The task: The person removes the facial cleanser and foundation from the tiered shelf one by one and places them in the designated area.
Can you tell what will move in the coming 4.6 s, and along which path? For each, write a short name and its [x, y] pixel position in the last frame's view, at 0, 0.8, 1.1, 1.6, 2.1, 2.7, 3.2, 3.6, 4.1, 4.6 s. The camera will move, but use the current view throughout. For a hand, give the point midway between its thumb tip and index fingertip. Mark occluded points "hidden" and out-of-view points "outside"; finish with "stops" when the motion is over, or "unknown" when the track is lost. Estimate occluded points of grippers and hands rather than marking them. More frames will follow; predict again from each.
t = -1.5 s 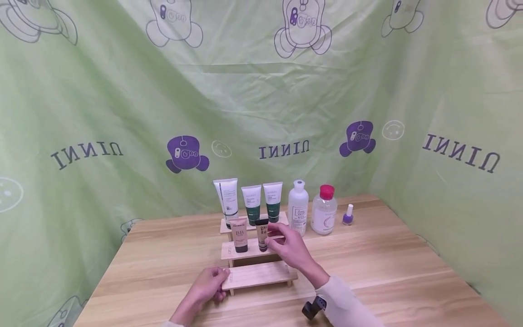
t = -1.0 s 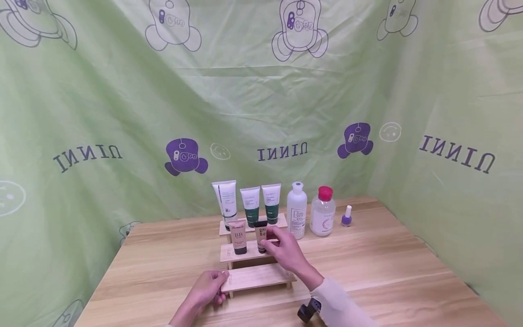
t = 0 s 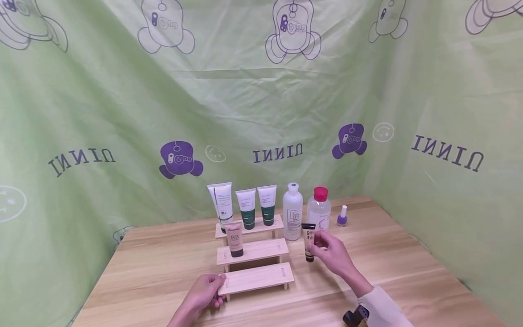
slim beige foundation tube with black cap: [309, 243] [303, 267] stops
pink BB cream tube with black cap: [235, 240] [235, 240] [235, 240] [235, 240] [235, 240] [235, 240] [234, 240] [234, 240] [254, 237] [304, 237]
right hand: [309, 244] [305, 269] [306, 269] [308, 270] [307, 249] [249, 238] [235, 241] [236, 242] [256, 238] [306, 237]

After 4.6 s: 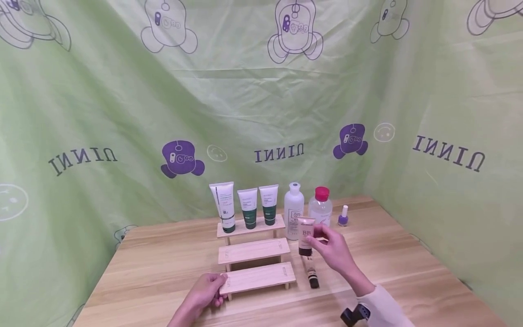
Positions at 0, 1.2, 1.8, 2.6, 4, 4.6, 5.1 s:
pink BB cream tube with black cap: [306, 236] [326, 260] [326, 263] stops
right hand: [307, 236] [330, 262] [329, 264] [331, 252] [271, 204] [271, 205] [275, 206]

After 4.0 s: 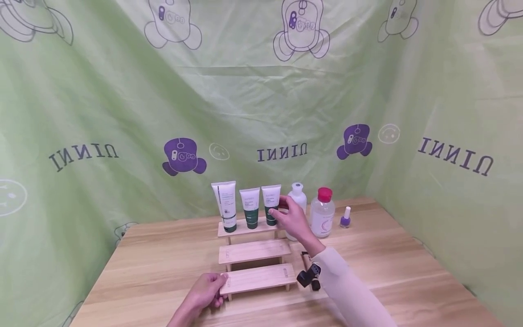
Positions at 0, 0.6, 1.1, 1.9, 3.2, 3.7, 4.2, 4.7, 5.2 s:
white and green cleanser tube: [271, 205] [271, 205] [277, 206] [326, 224] [344, 261] stops
right hand: [273, 205] [273, 206] [278, 206] [327, 226] [346, 262] [346, 262] [349, 261] [349, 240] [323, 218]

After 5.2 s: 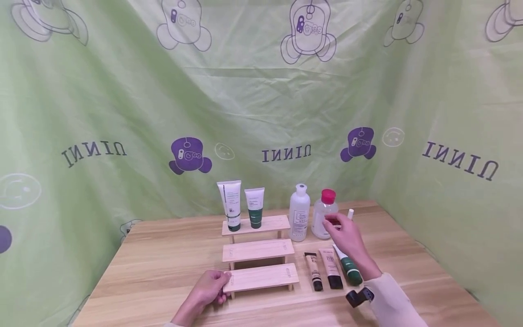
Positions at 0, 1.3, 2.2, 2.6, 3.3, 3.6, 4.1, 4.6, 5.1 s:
white and green cleanser tube: [255, 208] [254, 208] [262, 207] [287, 213] [339, 226] [350, 233] [359, 244] [361, 252] [360, 252]
right hand: [326, 220] [257, 206] [264, 210] [289, 217] [344, 230] [355, 236] [367, 248] [368, 259] [367, 259]

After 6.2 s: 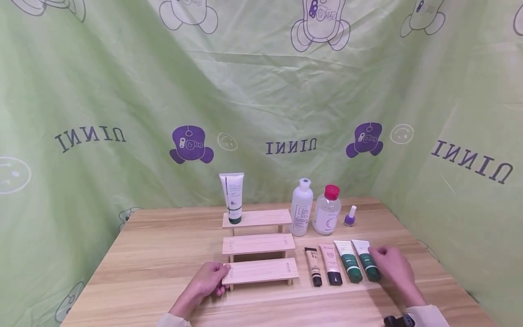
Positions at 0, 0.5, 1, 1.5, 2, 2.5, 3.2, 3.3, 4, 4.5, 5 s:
large white cleanser tube with green cap: [233, 198] [233, 198] [233, 198] [233, 198] [234, 198] [234, 199] [234, 199] [234, 199] [271, 207] [321, 214] [374, 224]
right hand: [376, 251] [353, 225] [310, 199] [264, 194] [234, 201] [231, 203] [232, 203] [231, 203] [267, 212] [317, 218] [372, 227]

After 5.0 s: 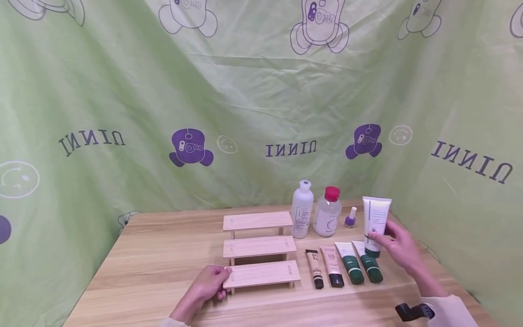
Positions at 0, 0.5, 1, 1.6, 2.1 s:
large white cleanser tube with green cap: [375, 226] [395, 240] [388, 252] [383, 255] [386, 256]
right hand: [373, 228] [395, 241] [392, 254] stops

